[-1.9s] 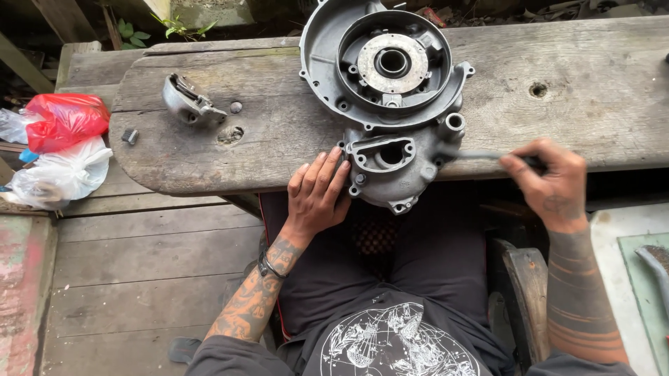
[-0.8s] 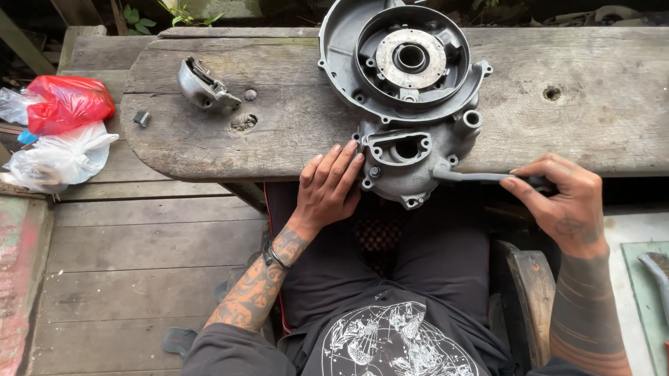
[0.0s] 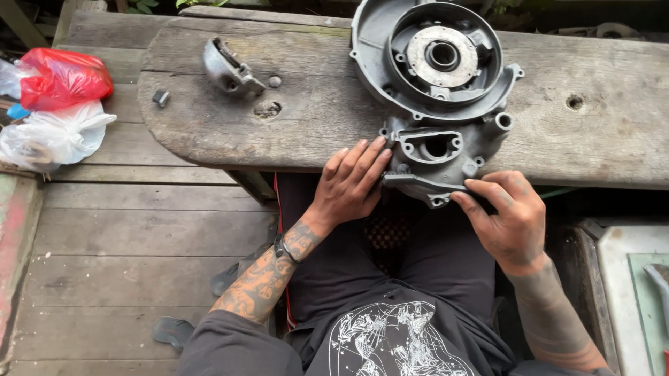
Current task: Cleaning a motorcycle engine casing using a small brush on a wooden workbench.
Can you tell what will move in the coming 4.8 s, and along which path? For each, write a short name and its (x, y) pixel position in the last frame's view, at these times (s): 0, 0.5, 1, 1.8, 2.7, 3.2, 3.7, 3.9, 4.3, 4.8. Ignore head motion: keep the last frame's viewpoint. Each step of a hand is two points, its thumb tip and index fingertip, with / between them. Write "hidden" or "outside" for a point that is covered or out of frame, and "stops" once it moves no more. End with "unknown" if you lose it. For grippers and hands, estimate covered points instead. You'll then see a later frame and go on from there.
small gray cleaning brush: (439, 186) (483, 185) (464, 216) (478, 212) (505, 187) (520, 172) (547, 117) (539, 109) (560, 85) (546, 99)
right hand: (453, 194)/(469, 183) (496, 192)/(511, 191) (483, 217)/(491, 206) (501, 217)/(506, 210) (519, 192)/(533, 188) (533, 177)/(542, 176) (562, 97)/(578, 111) (548, 93)/(577, 100) (559, 66)/(607, 83) (554, 84)/(589, 98)

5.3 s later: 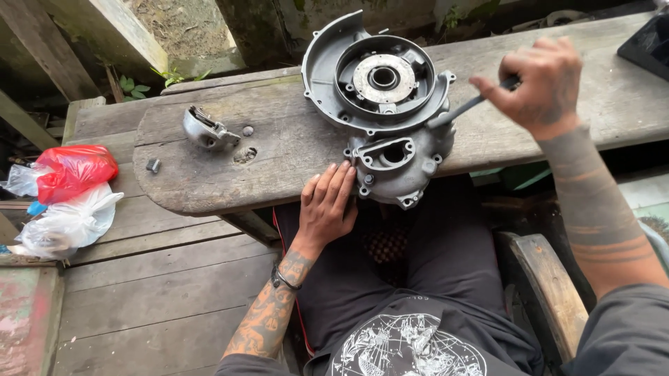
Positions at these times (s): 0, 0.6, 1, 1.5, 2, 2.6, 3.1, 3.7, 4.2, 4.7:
small gray cleaning brush: (471, 103) (468, 115) (461, 142) (438, 185) (469, 153) (456, 173) (465, 166) (455, 172) (465, 163) (447, 181)
right hand: (472, 83)/(507, 87) (472, 86)/(498, 101) (466, 111)/(492, 123) (448, 156)/(468, 167) (482, 125)/(504, 144) (469, 142)/(491, 163) (484, 134)/(503, 163) (474, 144)/(497, 171) (483, 135)/(505, 162) (466, 150)/(483, 174)

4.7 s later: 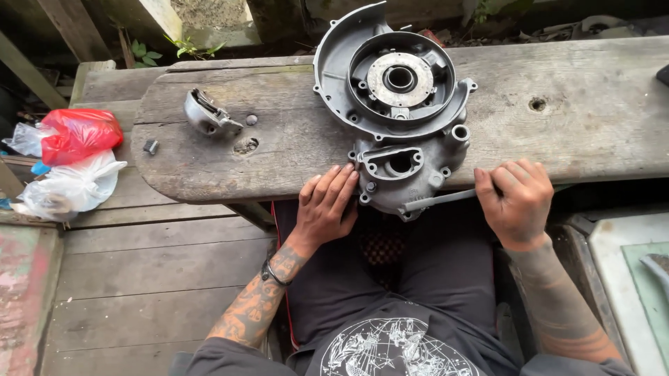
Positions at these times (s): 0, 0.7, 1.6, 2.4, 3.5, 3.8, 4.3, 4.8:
small gray cleaning brush: (455, 196) (455, 190) (473, 180) (483, 172) (483, 174) (479, 167) (453, 190) (470, 160)
right hand: (480, 166)/(495, 193) (482, 162)/(496, 188) (499, 151)/(513, 176) (508, 148)/(522, 175) (497, 148)/(511, 175) (502, 143)/(516, 169) (473, 162)/(484, 180) (494, 137)/(502, 160)

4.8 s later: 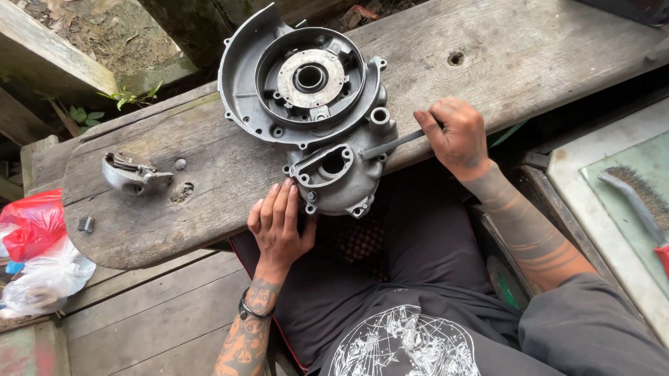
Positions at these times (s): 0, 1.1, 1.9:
right hand: (417, 111)/(435, 129) (423, 109)/(442, 124) (418, 131)/(439, 142)

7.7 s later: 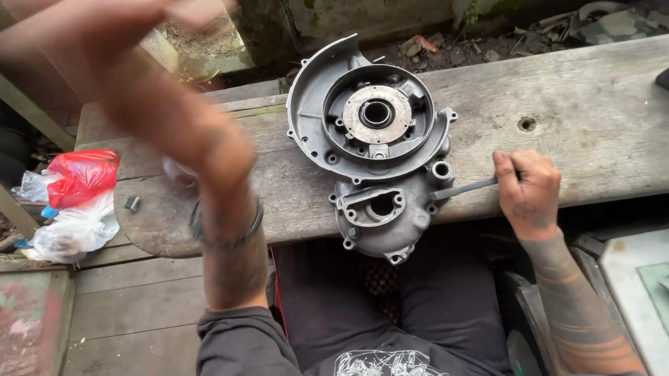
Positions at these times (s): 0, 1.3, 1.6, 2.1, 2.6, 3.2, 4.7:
small gray cleaning brush: (477, 185) (457, 197) (457, 190) (459, 190) (458, 192) (459, 196) (459, 188)
left hand: (246, 174)/outside (319, 68)/(320, 69) (301, 59)/(308, 80) (309, 97)/(315, 95) (312, 95)/(315, 95) (310, 95)/(312, 92) (305, 92)/(309, 92)
right hand: (500, 152)/(513, 185) (465, 205)/(481, 188) (458, 197)/(483, 188) (459, 198)/(484, 192) (460, 200)/(486, 194) (461, 204)/(484, 196) (464, 195)/(487, 195)

